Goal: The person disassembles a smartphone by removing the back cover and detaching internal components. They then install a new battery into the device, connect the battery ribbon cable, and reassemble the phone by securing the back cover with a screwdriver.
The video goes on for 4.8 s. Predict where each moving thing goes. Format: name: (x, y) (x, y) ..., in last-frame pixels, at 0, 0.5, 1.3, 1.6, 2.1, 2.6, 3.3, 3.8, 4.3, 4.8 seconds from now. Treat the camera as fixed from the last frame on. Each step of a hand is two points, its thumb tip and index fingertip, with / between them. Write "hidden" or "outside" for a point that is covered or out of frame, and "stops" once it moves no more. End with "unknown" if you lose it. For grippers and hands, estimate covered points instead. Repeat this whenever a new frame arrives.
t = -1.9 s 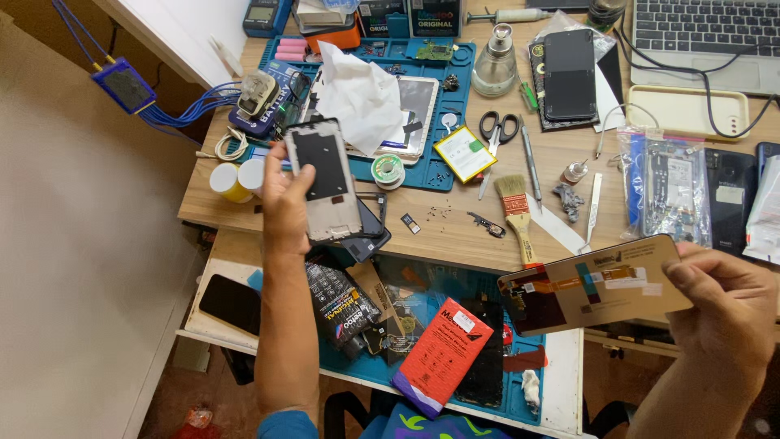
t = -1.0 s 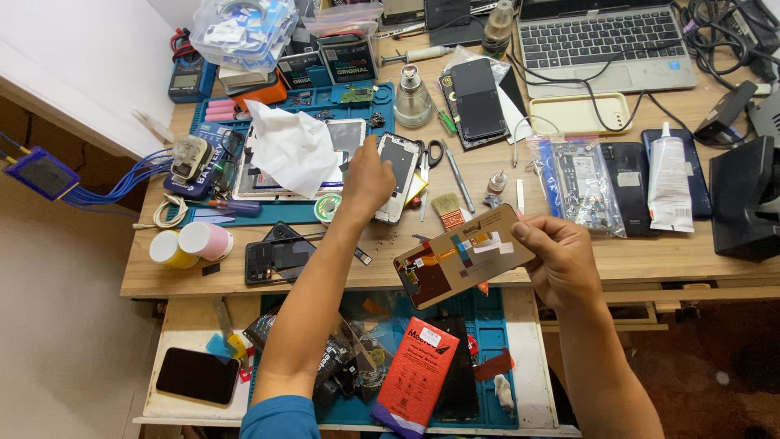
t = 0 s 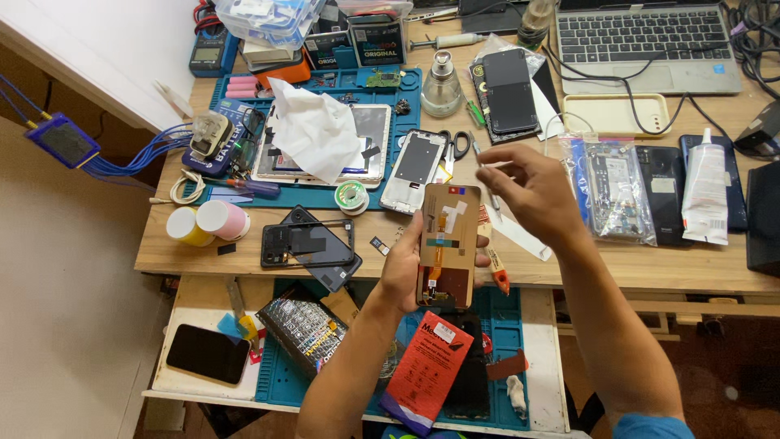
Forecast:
replacement phone screen with copper back: (448, 245) (430, 244) (427, 242) (430, 242) (427, 243) (423, 245) stops
small blue tape strip: (444, 243) (429, 244) (427, 245) (429, 246) (428, 247) (421, 253) hidden hidden hidden hidden
left hand: (423, 215)/(475, 224) (402, 234)/(434, 220) (416, 242)/(437, 221) (417, 244)/(436, 220) (416, 244)/(433, 219) (413, 240)/(423, 218) (421, 239)/(433, 225) (425, 242)/(436, 236) (429, 239)/(437, 237) (430, 240)/(436, 243)
right hand: (482, 178)/(479, 165) (444, 257)/(450, 248) (438, 257)/(441, 251) (441, 258)/(441, 247) (437, 251)/(436, 236) (432, 261)/(438, 240) (428, 267)/(436, 250) (425, 270)/(431, 255) (422, 276)/(429, 260) (418, 281)/(425, 263)

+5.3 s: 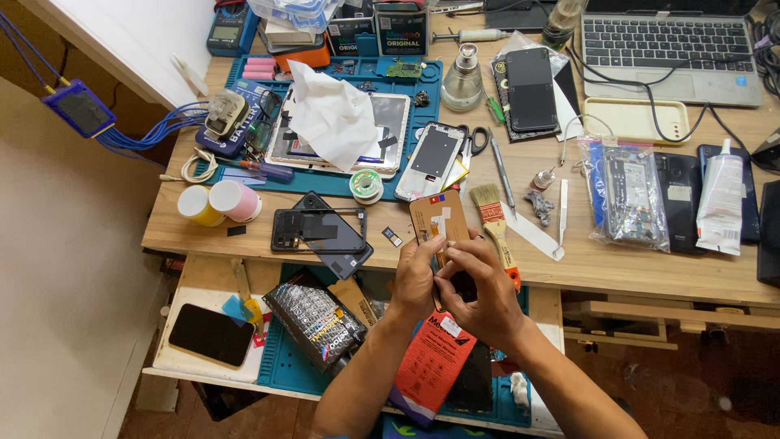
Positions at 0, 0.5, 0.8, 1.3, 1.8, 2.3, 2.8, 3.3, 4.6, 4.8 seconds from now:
phone midframe chassis: (430, 162) (430, 162) (430, 162) (430, 162) (430, 162) (430, 162) (430, 162) (430, 162) (442, 138) (441, 145)
replacement phone screen with copper back: (442, 237) (437, 240) (424, 240) (406, 234) (398, 232) (414, 241) (441, 266) (444, 258) (554, 250) (550, 246)
small blue tape strip: hidden hidden (486, 270) (484, 274) (467, 269) (464, 266) hidden hidden (475, 267) (475, 267)
left hand: (448, 236)/(453, 236) (440, 233)/(450, 232) (417, 231)/(437, 215) (394, 227)/(408, 203) (385, 227)/(401, 205) (377, 223)/(422, 207) (415, 256)/(454, 241) (423, 241)/(441, 217) (456, 155)/(425, 106) (457, 157)/(423, 113)
right hand: (439, 278)/(448, 253) (449, 286)/(471, 245) (493, 279)/(494, 264) (490, 278)/(490, 271) (474, 266)/(473, 268) (468, 260)/(460, 252) (467, 234)/(470, 223) (457, 271)/(440, 266) (598, 247)/(530, 230) (592, 241)/(523, 227)

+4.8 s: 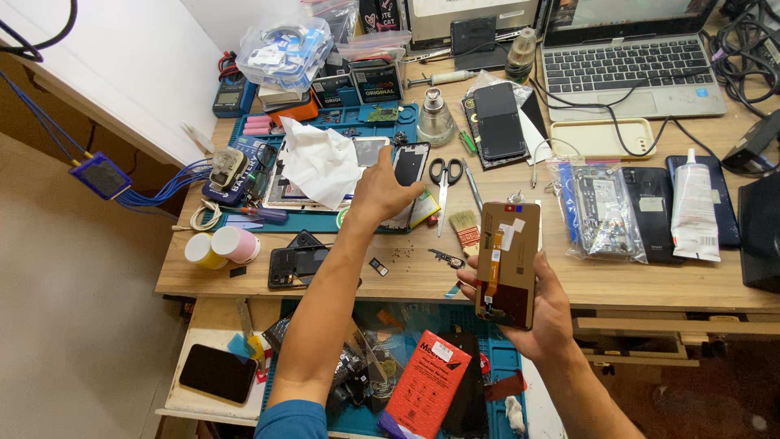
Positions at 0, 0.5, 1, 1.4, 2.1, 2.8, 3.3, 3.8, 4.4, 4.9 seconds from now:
phone midframe chassis: (406, 180) (411, 212) (414, 226) (406, 242) (396, 249) (389, 259) (401, 269) (415, 273) (400, 262) (392, 255)
replacement phone screen with copper back: (508, 265) (486, 269) (476, 269) (485, 270) (491, 274) (506, 264) (484, 241) (443, 246) (425, 262) (415, 266)
left hand: (421, 190)/(390, 154) (408, 214)/(408, 189) (396, 227)/(388, 209) (352, 242)/(391, 222) (350, 266)/(399, 222) (358, 283)/(393, 229) (388, 309)/(407, 240) (425, 308)/(412, 247) (429, 301)/(411, 250) (426, 306)/(414, 260)
right hand: (542, 257)/(485, 249) (521, 287)/(469, 241) (495, 299)/(480, 238) (515, 274)/(470, 253) (528, 267)/(469, 258) (535, 275)/(503, 230) (493, 293)/(523, 223) (453, 288)/(479, 211) (427, 310)/(454, 218) (418, 320)/(431, 233)

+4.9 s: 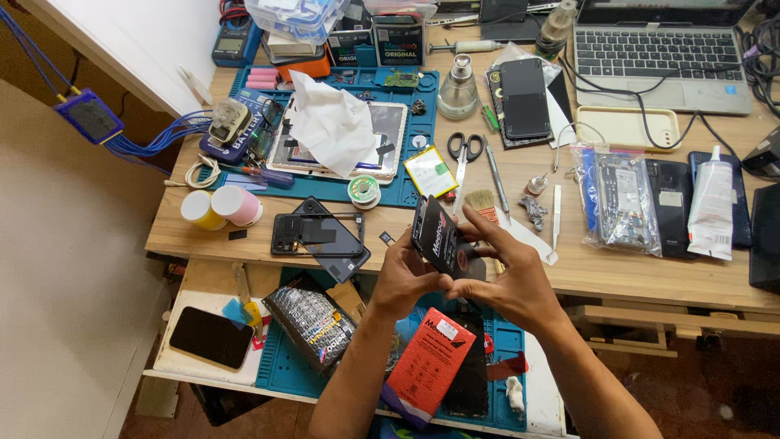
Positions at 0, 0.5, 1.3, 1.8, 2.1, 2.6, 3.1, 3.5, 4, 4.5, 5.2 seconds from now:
phone midframe chassis: (420, 229) hidden hidden hidden hidden (459, 231) (448, 253) (472, 272) (476, 272) stops
replacement phone screen with copper back: (447, 243) (437, 254) (419, 241) (423, 244) (422, 246) hidden hidden hidden hidden hidden hidden
left hand: (458, 285)/(446, 236) (445, 296)/(443, 221) (385, 241)/(422, 207) (389, 241)/(430, 211) (400, 250)/(421, 217) (419, 242)/(432, 214) (420, 246)/(473, 236) (444, 262)/(487, 253) (449, 263)/(494, 259) (481, 275)/(505, 267) (478, 274)/(499, 276)
right hand: (447, 299)/(468, 209) (429, 303)/(441, 239) (467, 294)/(478, 259) (467, 287)/(461, 283) (450, 320)/(462, 284) (505, 272)/(487, 262) (512, 274)/(509, 257) (473, 252)/(468, 246) (484, 270)/(486, 269) (485, 268)/(485, 267) (475, 262)/(479, 254)

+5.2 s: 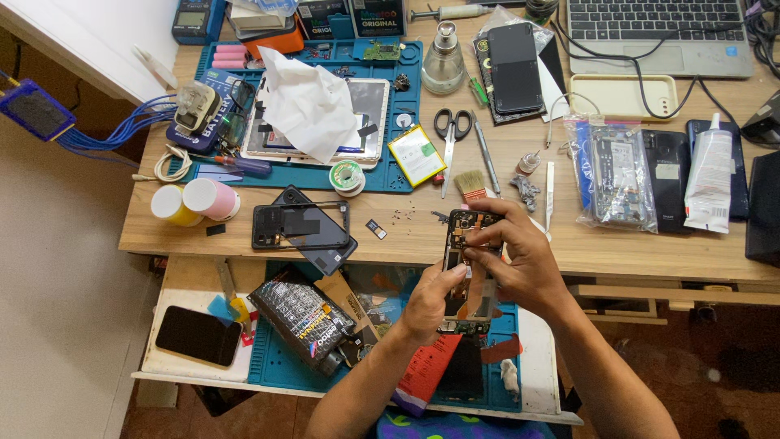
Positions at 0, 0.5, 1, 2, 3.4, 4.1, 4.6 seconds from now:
phone midframe chassis: (470, 271) (473, 275) (474, 277) (472, 279) (445, 266) (444, 255) (452, 261)
left hand: (470, 269)/(492, 269) (472, 280)/(494, 273) (471, 280)/(494, 274) (461, 276)/(497, 278) (455, 303)/(463, 254) (430, 274)/(436, 229) (445, 279)/(452, 234)
right hand: (467, 255)/(470, 246) (475, 255)/(485, 202) (473, 265)/(479, 214) (471, 260)/(477, 189) (489, 256)/(491, 217) (456, 271)/(461, 254) (446, 261)/(474, 207)

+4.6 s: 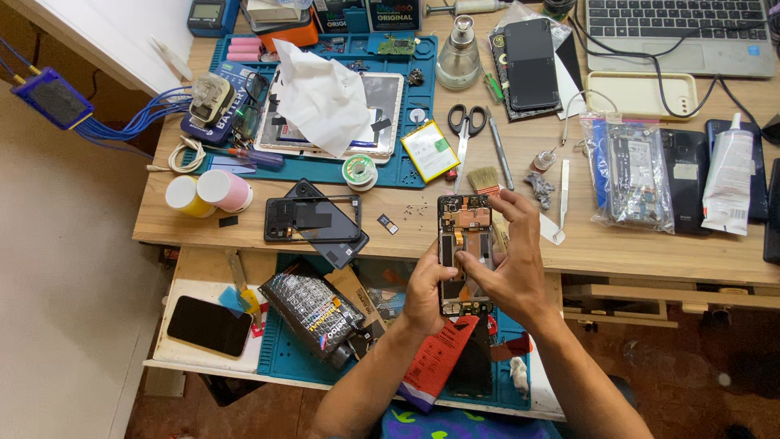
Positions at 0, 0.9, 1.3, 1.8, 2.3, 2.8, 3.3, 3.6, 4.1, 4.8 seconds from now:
phone midframe chassis: (466, 255) (472, 260) (471, 259) (476, 262) (477, 265) (463, 257) (444, 240) stops
left hand: (458, 273)/(466, 229) (471, 258)/(480, 247) (468, 258)/(476, 244) (470, 262)/(480, 252) (474, 261)/(483, 252) (451, 253)/(465, 231) (442, 248)/(445, 228) (443, 249)/(448, 231) (444, 256)/(454, 241) (441, 258)/(447, 240)
right hand: (460, 255)/(490, 201) (466, 253)/(510, 185) (463, 252)/(505, 185) (458, 257)/(498, 187) (466, 256)/(495, 191) (491, 251)/(508, 203) (474, 265)/(474, 256) (465, 263)/(468, 248) (467, 257)/(467, 259) (470, 265)/(472, 269)

